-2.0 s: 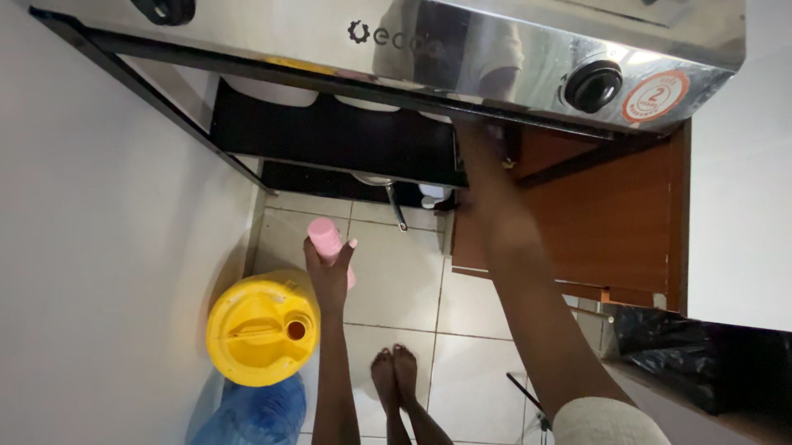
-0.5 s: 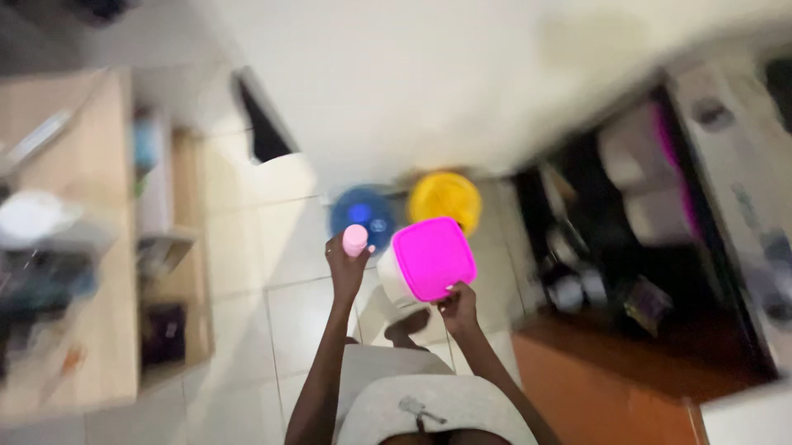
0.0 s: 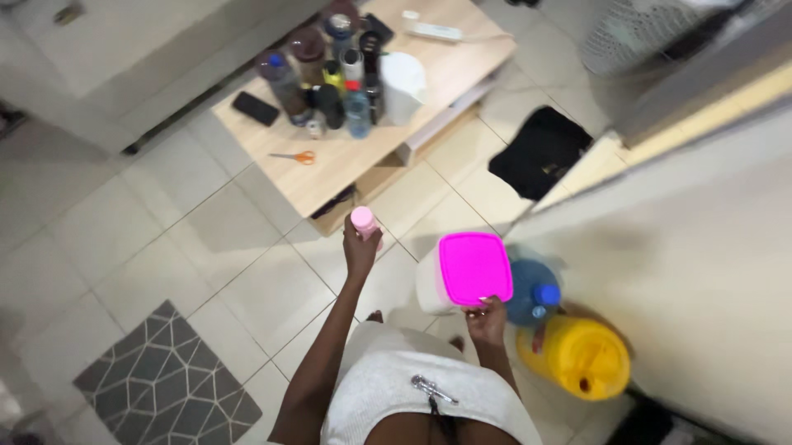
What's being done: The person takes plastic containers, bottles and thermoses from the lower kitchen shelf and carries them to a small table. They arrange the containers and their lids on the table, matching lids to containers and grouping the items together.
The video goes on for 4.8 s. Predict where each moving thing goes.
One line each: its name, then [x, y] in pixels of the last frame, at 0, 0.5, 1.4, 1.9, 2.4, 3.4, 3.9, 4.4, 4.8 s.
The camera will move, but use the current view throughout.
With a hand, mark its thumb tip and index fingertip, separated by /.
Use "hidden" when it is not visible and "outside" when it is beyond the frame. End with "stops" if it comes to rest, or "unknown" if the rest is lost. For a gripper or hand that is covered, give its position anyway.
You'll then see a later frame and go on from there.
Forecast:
small pink bottle: [365, 225] [297, 189] [299, 165] [296, 158] [288, 140] stops
small plastic container with pink lid: [468, 271] [371, 166] [326, 136] [325, 127] stops
left hand: [380, 231]/[357, 212] [311, 181]/[287, 175] [300, 154]/[286, 146] [299, 149]/[284, 139] [332, 179]/[299, 175] outside outside outside outside
right hand: [486, 297]/[486, 299] [392, 180]/[394, 185] [344, 152]/[344, 155] [339, 160]/[339, 166] [442, 177]/[438, 179] outside outside outside outside

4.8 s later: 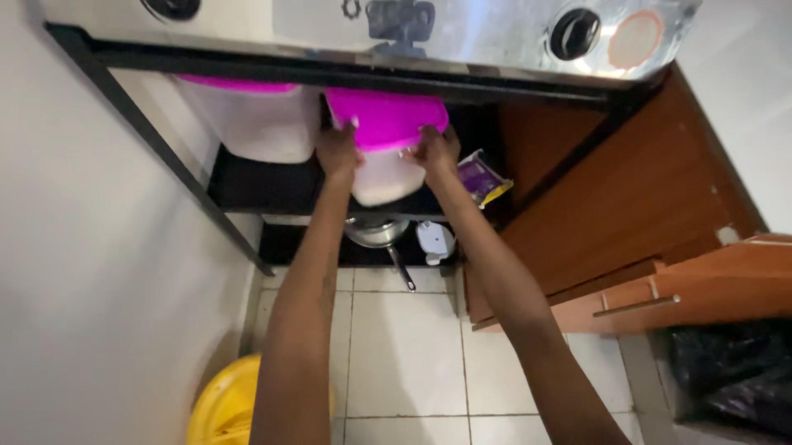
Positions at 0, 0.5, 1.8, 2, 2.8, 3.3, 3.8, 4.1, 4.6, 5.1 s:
large plastic container with pink lid: [387, 142] [380, 187] hidden hidden hidden hidden hidden hidden hidden hidden
left hand: [353, 118]/[355, 141] [321, 184]/[318, 185] unknown
right hand: [427, 125]/[429, 121] [442, 204]/[447, 179] unknown

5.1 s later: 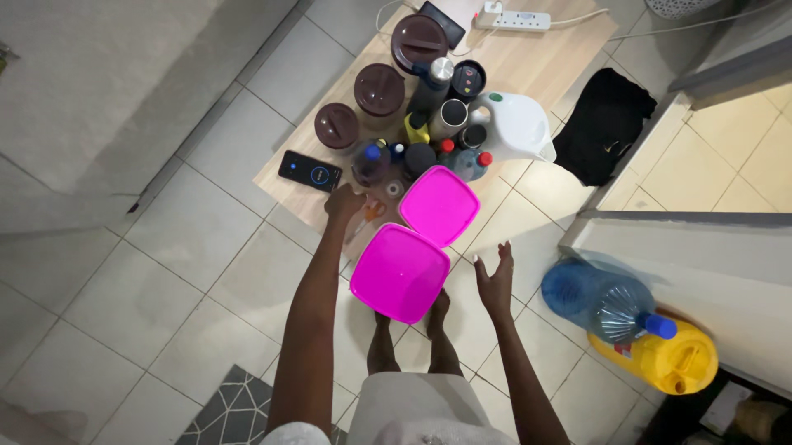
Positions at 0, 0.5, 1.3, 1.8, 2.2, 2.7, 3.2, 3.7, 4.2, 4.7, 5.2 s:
left hand: [365, 196]/[353, 191] [365, 189]/[354, 182] [489, 205]/[460, 185] outside outside outside outside outside outside outside outside
right hand: [476, 260]/[510, 242] [491, 283]/[522, 269] [597, 353]/[626, 351] outside outside outside outside outside outside outside outside

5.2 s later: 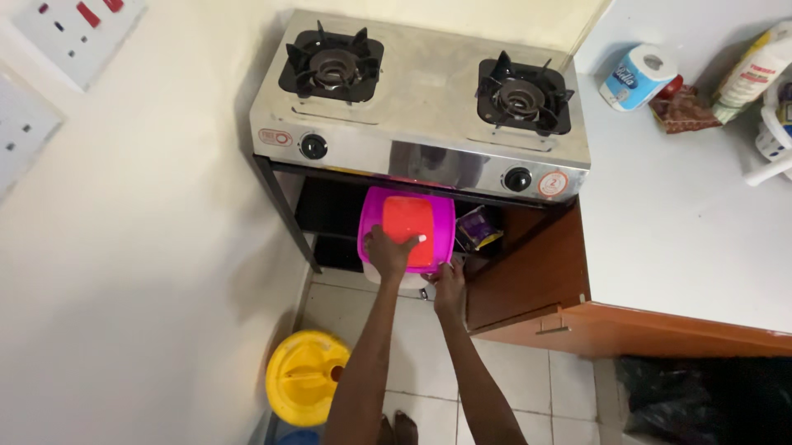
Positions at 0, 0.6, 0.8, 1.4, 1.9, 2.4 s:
large plastic container with pink lid: [407, 236] [389, 271] [361, 305] outside outside outside
small red-lidded container: [407, 230] [342, 286] [283, 379] outside outside outside
left hand: [423, 238]/[383, 230] [342, 294]/[337, 284] [283, 391]/[281, 379] outside outside outside
right hand: [442, 265]/[442, 255] [424, 277]/[426, 265] [397, 315]/[397, 300] outside outside outside

